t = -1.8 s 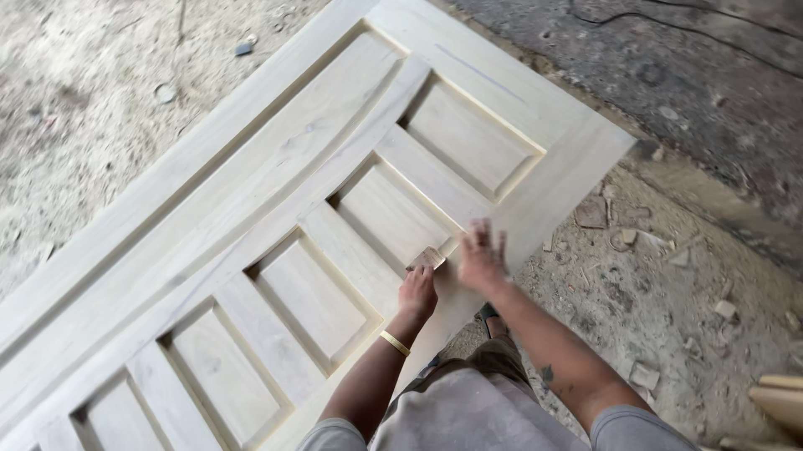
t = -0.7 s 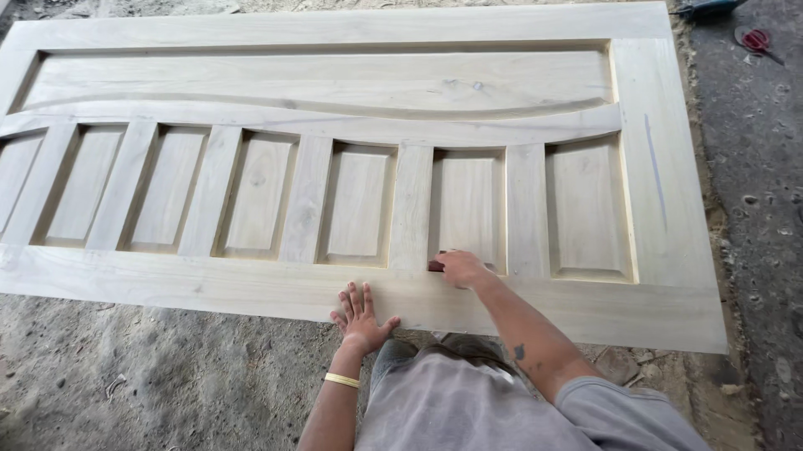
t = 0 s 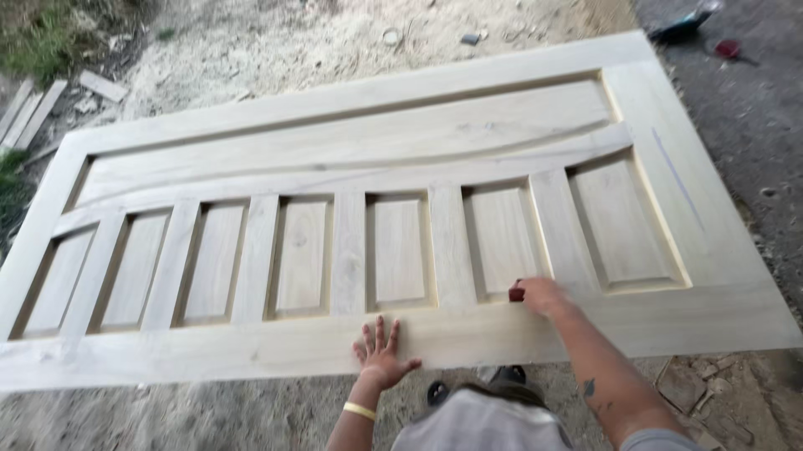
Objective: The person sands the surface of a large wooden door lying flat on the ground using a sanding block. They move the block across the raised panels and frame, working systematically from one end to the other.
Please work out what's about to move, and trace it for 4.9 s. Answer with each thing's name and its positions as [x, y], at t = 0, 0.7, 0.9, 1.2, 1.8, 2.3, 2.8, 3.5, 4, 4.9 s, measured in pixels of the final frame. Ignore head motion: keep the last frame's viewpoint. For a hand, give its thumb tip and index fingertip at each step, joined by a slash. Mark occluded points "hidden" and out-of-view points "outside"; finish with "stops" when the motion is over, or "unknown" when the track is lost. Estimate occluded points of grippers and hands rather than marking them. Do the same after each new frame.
folded piece of sandpaper: [518, 292] [496, 274] [513, 281] [512, 274] [519, 158] [480, 168] [485, 169] [496, 175] [492, 168] [492, 193]
left hand: [420, 350]/[394, 309] [427, 330]/[395, 298] [435, 306]/[393, 294] [471, 287]/[422, 276] [484, 287]/[427, 276] [483, 282]/[428, 272] [490, 287]/[433, 278] [491, 294]/[436, 280] [486, 292]/[433, 276] [330, 242]/[314, 228]
right hand: [525, 282]/[513, 280] [504, 283]/[492, 280] [520, 281]/[513, 280] [528, 279]/[512, 280] [533, 171]/[514, 162] [487, 174]/[473, 166] [500, 176]/[482, 167] [517, 171]/[490, 172] [518, 170]/[490, 172] [484, 193]/[496, 182]

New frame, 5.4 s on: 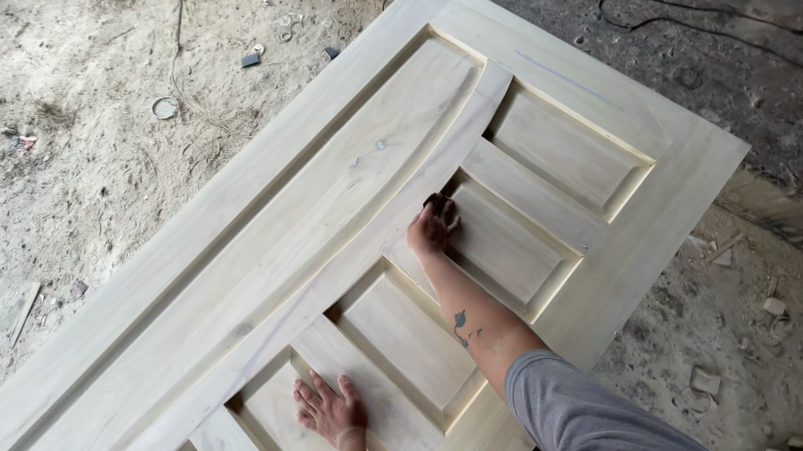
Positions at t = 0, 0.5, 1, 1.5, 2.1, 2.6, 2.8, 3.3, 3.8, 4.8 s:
folded piece of sandpaper: [438, 205] [440, 199] [458, 155] [438, 200] [459, 164] [456, 179] [424, 205] [470, 181] [445, 208] [430, 193]
left hand: [343, 378]/[309, 375] [345, 367]/[309, 364] [346, 365]/[312, 361] [347, 365]/[313, 362] [347, 368]/[313, 364] [348, 370]/[314, 366] [343, 370]/[309, 367] [348, 371]/[314, 366] [347, 371]/[314, 366] [353, 364]/[319, 360]
right hand: [421, 214]/[435, 197] [425, 193]/[443, 175] [433, 178]/[450, 162] [422, 192]/[443, 173] [430, 192]/[447, 175] [433, 189]/[449, 172] [425, 205]/[431, 205] [449, 203]/[452, 183] [439, 219]/[453, 199] [409, 195]/[441, 181]

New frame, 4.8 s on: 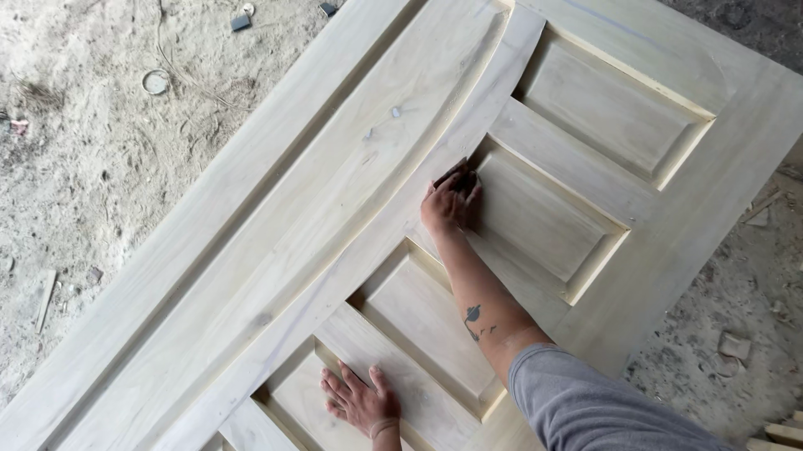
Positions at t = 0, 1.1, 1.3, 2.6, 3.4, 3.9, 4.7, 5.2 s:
folded piece of sandpaper: [457, 179] [470, 156] [452, 177] [490, 152] [433, 313] [449, 323] [410, 276] [492, 368]
left hand: [373, 366]/[337, 361] [360, 368]/[322, 363] [354, 365]/[317, 360] [423, 399]/[385, 429] outside outside outside outside
right hand: [433, 182]/[469, 167] [443, 185]/[469, 167] [431, 192]/[459, 166] [486, 180]/[480, 150] [433, 344]/[422, 314] [444, 354]/[437, 319] [405, 301]/[401, 268] [475, 386]/[476, 360]

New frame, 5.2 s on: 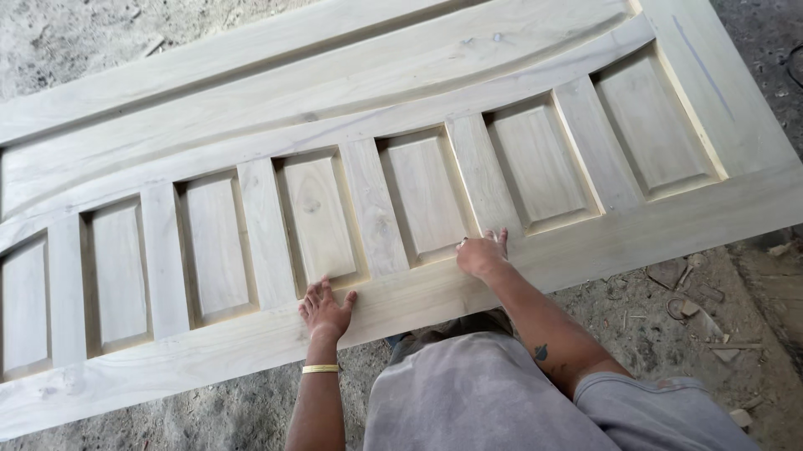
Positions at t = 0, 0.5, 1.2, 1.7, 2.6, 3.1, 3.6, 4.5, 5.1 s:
folded piece of sandpaper: [477, 243] [453, 219] [472, 199] [478, 208] [464, 210] [465, 232] [455, 232] [457, 263] [475, 230]
left hand: [352, 291]/[321, 274] [358, 300]/[338, 294] [425, 353]/[399, 360] [483, 427]/[477, 443] [470, 297]/[434, 290] [465, 325]/[432, 327] [449, 384]/[423, 398] [453, 279]/[456, 260] [471, 259]/[492, 243]
right hand: [459, 244]/[468, 236] [465, 230]/[457, 225] [495, 213]/[493, 221] [485, 211]/[480, 209] [479, 223]/[479, 224] [489, 248]/[459, 240] [471, 240]/[447, 239] [465, 270]/[465, 259] [530, 261]/[570, 243]

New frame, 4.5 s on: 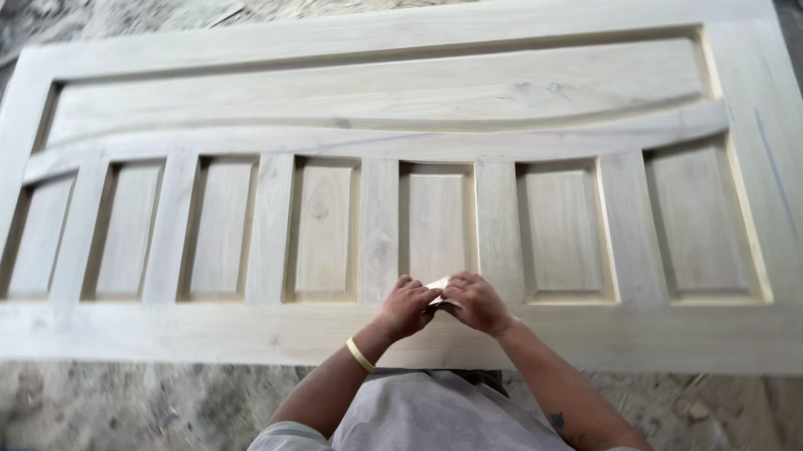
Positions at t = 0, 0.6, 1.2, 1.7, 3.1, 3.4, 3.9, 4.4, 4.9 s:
folded piece of sandpaper: [440, 296] [472, 267] [492, 265] [500, 271] [446, 269] [478, 273] [434, 303] [443, 243] [446, 230]
left hand: [433, 310]/[441, 292] [459, 294]/[485, 284] [481, 287]/[503, 283] [484, 286]/[508, 281] [450, 289]/[468, 277] [481, 296]/[497, 280] [426, 303]/[428, 298] [385, 299]/[348, 264] [391, 295]/[353, 259]
right hand: [445, 306]/[448, 294] [520, 313]/[568, 307] [522, 312]/[571, 307] [526, 310]/[576, 304] [520, 307]/[568, 301] [510, 311]/[561, 301] [431, 314]/[444, 298] [417, 254]/[435, 233] [427, 236]/[440, 215]

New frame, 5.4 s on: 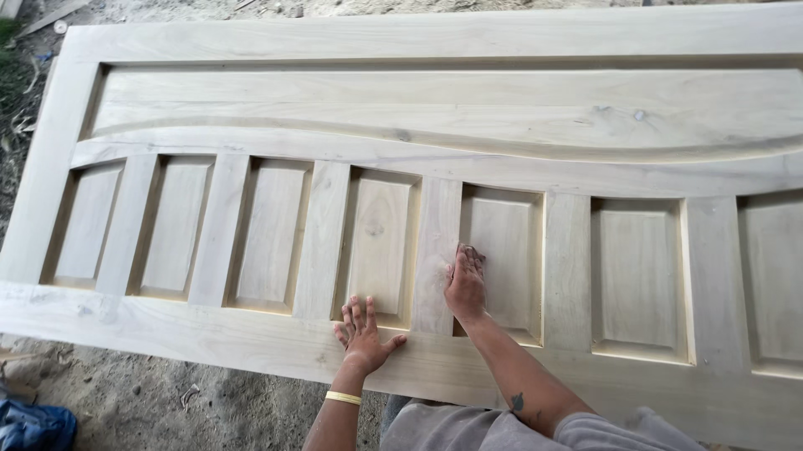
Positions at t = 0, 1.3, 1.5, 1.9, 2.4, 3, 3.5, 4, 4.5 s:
folded piece of sandpaper: [469, 257] [484, 284] [488, 311] [491, 290] [551, 182] [520, 186] [527, 183] [558, 172] [551, 178]
left hand: [408, 337]/[368, 294] [404, 338]/[366, 296] [406, 338]/[370, 295] [433, 322]/[419, 296] [501, 306]/[481, 276] stops
right hand: [452, 255]/[463, 236] [490, 307]/[472, 284] [472, 331]/[452, 311] [487, 319]/[469, 299] [559, 210]/[537, 195] [535, 201]/[506, 194] [535, 191]/[508, 193] [566, 200]/[557, 199] [551, 200]/[530, 194]

